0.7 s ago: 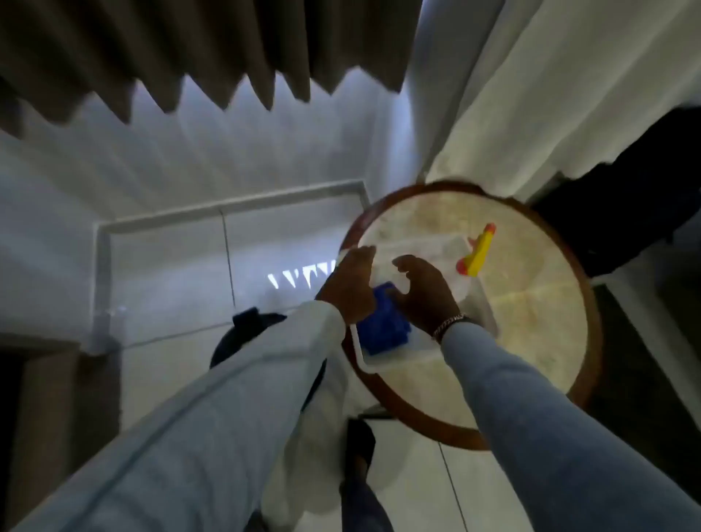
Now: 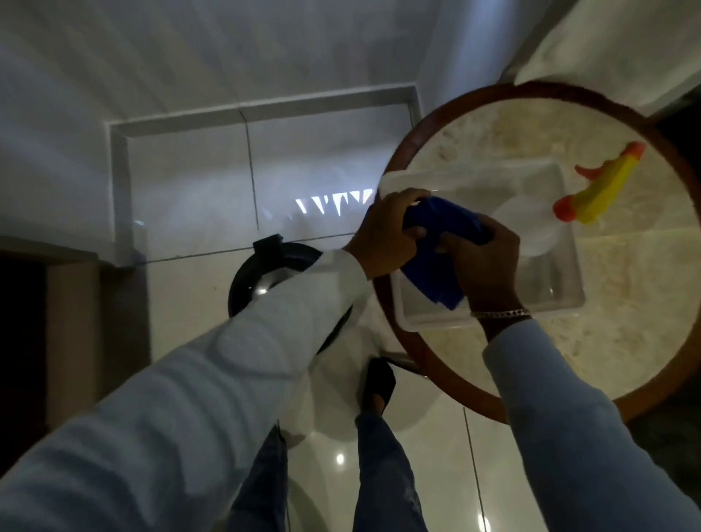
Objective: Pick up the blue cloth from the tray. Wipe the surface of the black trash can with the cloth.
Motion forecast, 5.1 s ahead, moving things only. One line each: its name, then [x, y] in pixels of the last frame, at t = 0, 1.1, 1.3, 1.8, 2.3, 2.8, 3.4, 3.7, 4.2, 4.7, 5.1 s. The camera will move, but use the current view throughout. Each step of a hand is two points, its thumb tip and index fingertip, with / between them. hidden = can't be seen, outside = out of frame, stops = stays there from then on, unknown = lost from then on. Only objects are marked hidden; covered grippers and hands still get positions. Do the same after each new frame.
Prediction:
blue cloth: [440, 248] [291, 284] [301, 299] [298, 300] [297, 328] [312, 293] [251, 319] [245, 319] [246, 283] [253, 279] [249, 278]
left hand: [415, 231]/[424, 194] [280, 337]/[258, 274] [279, 338]/[258, 274] [275, 338]/[259, 274] [275, 339]/[258, 274] [275, 339]/[259, 273] [254, 305]/[260, 270] [273, 319]/[262, 291] [266, 276]/[249, 256] [268, 275]/[254, 253] [252, 267]/[244, 255]
right hand: [437, 241]/[445, 217] [275, 296]/[280, 269] [293, 320]/[295, 293] [291, 319]/[296, 292] [274, 330]/[304, 318] [308, 298]/[325, 277] [248, 334]/[264, 308] [302, 286]/[308, 264] stops

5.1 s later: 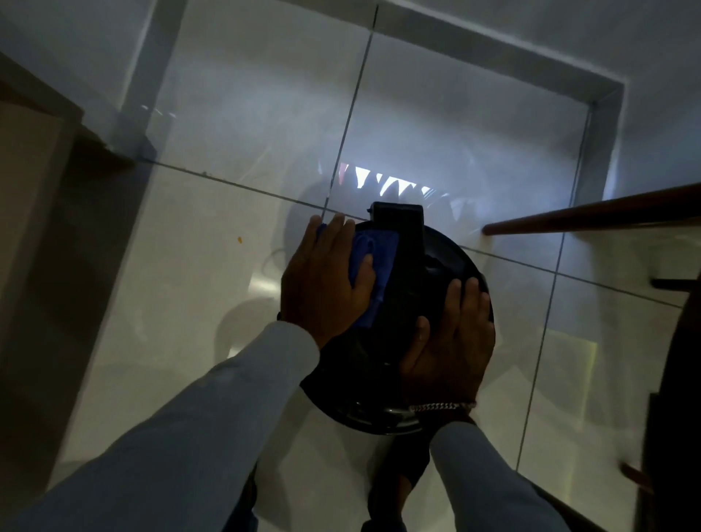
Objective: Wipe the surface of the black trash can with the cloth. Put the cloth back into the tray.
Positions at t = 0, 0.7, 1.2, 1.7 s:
blue cloth: [353, 272] [327, 362] outside outside
left hand: [366, 255]/[348, 224] [285, 374]/[263, 327] outside/[576, 435] outside
right hand: [423, 318]/[458, 285] [393, 331]/[442, 302] outside/[511, 412] outside

